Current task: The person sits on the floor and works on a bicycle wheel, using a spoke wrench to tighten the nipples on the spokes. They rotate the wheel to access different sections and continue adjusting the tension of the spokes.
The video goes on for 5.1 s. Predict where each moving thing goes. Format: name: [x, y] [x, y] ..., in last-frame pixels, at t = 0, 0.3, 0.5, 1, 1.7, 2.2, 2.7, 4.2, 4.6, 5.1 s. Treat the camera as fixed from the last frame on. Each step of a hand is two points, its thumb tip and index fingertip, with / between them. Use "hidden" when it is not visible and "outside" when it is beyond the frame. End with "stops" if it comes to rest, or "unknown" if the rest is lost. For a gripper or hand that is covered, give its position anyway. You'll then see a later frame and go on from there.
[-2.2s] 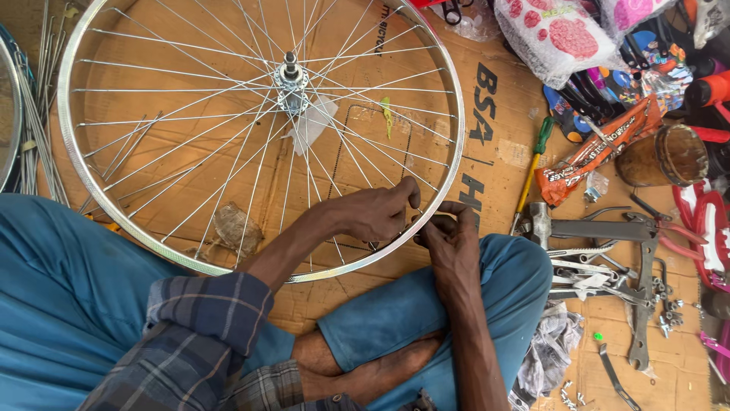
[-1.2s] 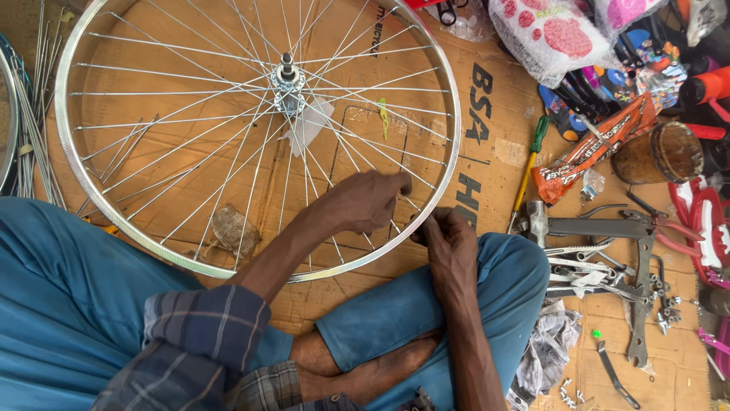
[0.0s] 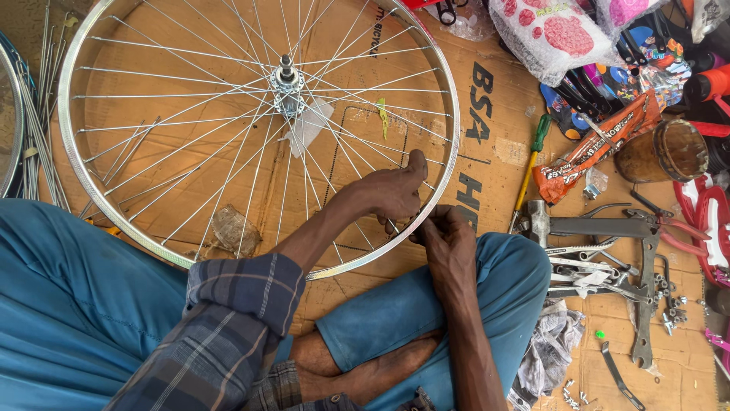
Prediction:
small metal spoke wrench: [408, 218] [410, 215] [415, 209] [413, 213] [414, 211] [422, 201] [410, 213] [412, 212] [408, 212] [409, 207]
left hand: [406, 201]/[411, 175] [415, 204]/[411, 166] [413, 205]/[419, 175] [416, 201]/[417, 182] [403, 212]/[402, 204] [413, 213]/[411, 198] [407, 209]/[401, 179] [412, 201]/[406, 174] [429, 174]/[423, 151] [408, 191]/[413, 192]
right hand: [424, 215]/[421, 212] [423, 215]/[421, 211] [422, 217]/[428, 207] [428, 214]/[431, 204] [413, 226]/[415, 220] [416, 226]/[416, 219] [411, 225]/[415, 218] [414, 220]/[417, 213] [409, 222]/[415, 212] [424, 217]/[422, 213]

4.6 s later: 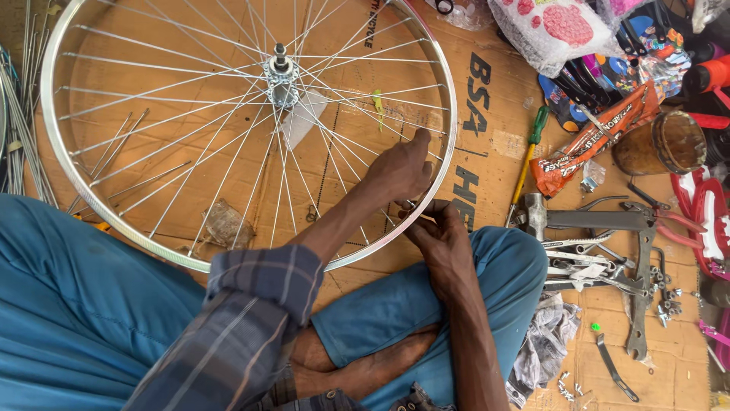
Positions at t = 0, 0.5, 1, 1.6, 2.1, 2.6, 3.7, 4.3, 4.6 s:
small metal spoke wrench: [408, 207] [409, 201] [409, 208] [408, 211] [407, 213] [405, 215] [399, 219] [411, 208] [417, 203]
left hand: [430, 168]/[423, 145] [408, 186]/[413, 186] [412, 196]/[418, 181] [418, 197]/[418, 174] [430, 159]/[426, 153] [397, 213]/[404, 203] [395, 208]/[406, 181] [410, 179]/[403, 177] [412, 194]/[417, 180]
right hand: [409, 217]/[416, 207] [425, 212]/[422, 208] stops

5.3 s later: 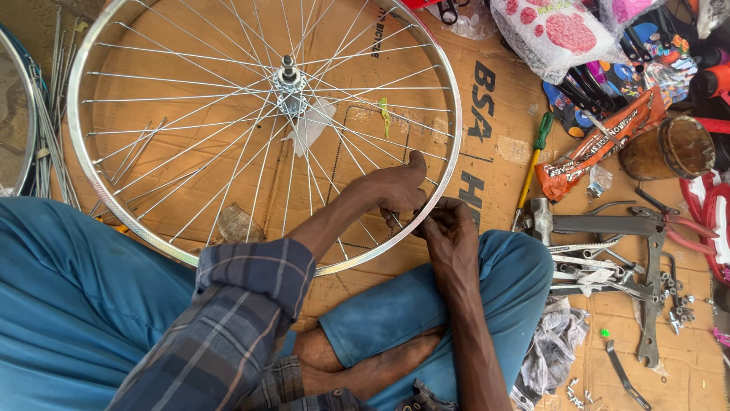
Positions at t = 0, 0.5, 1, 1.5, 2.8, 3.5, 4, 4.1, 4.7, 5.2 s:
left hand: [414, 201]/[407, 155] [417, 204]/[421, 173] [432, 163]/[431, 157] [423, 196]/[429, 183] [415, 186]/[414, 182] [416, 200]/[413, 163] [420, 205]/[421, 172] [415, 206]/[421, 176] [436, 187]/[431, 153] [426, 165]/[423, 157]

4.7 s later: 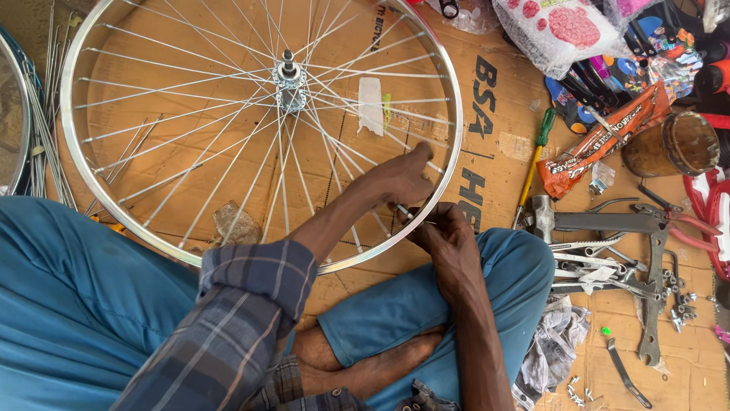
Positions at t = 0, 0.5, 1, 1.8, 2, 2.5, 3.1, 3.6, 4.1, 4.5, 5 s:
small metal spoke wrench: [406, 212] [413, 209] [420, 205] [419, 209] [419, 211] hidden hidden [415, 216] [412, 218] [415, 215] [420, 210]
left hand: [436, 185]/[431, 150] [426, 163]/[424, 155] [423, 197]/[426, 181] [420, 191]/[423, 175] [424, 192]/[427, 170] [431, 178]/[429, 154] [415, 179]/[411, 175] [410, 211]/[412, 204] [408, 215]/[414, 183] [416, 179]/[407, 177] [417, 200]/[424, 184]
right hand: [421, 219]/[423, 213] [432, 210]/[425, 210] [430, 213]/[430, 207] [431, 211]/[430, 207] [432, 211]/[430, 208] [427, 216]/[426, 211] [434, 208]/[429, 206] stops

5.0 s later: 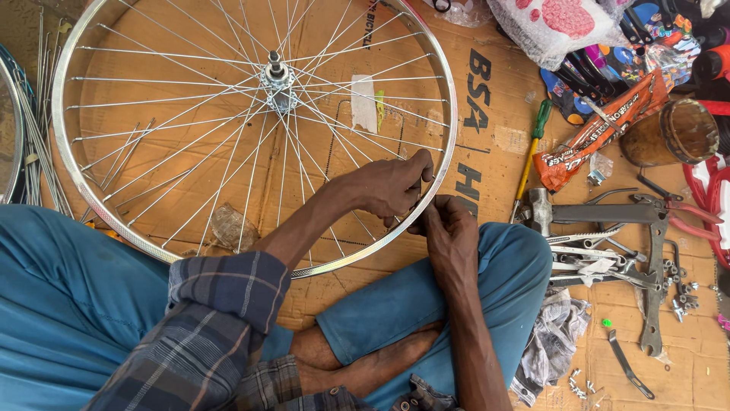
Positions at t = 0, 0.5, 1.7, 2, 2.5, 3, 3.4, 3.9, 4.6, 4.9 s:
left hand: [409, 194]/[416, 178] [413, 188]/[404, 156] [405, 180]/[400, 176] [406, 208]/[410, 196] [410, 199]/[404, 177] [413, 200]/[412, 173] [412, 196]/[412, 169] [410, 198]/[415, 172] [399, 213]/[400, 201] [397, 213]/[400, 194]
right hand: [425, 201]/[420, 200] [425, 202]/[420, 203] [428, 201]/[423, 200] [422, 204]/[430, 192] [421, 207]/[430, 189] [422, 219]/[432, 186] [421, 217]/[432, 186] [420, 217]/[433, 182] [423, 216]/[436, 175] [421, 216]/[436, 175]

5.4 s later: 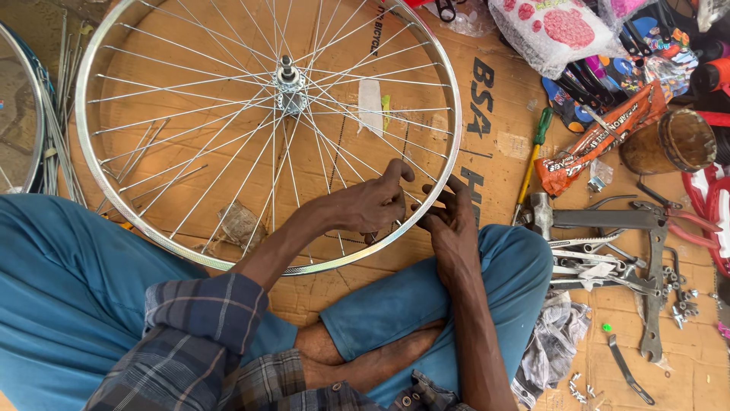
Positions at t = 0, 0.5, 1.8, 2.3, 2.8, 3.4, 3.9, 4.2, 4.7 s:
small metal spoke wrench: [405, 215] [416, 205] [410, 207] [415, 210] stops
left hand: [404, 213]/[408, 185] [422, 184]/[421, 167] [401, 216]/[406, 203] [396, 218]/[406, 201] [415, 191]/[414, 188] [413, 204]/[419, 178] [411, 201]/[421, 175] [413, 205]/[421, 178] [421, 195]/[427, 179]
right hand: [427, 218]/[442, 178] [424, 210]/[430, 199] [425, 213]/[426, 212] [427, 215]/[430, 209] [425, 212]/[426, 209] [424, 212]/[424, 212] [422, 213]/[424, 207] stops

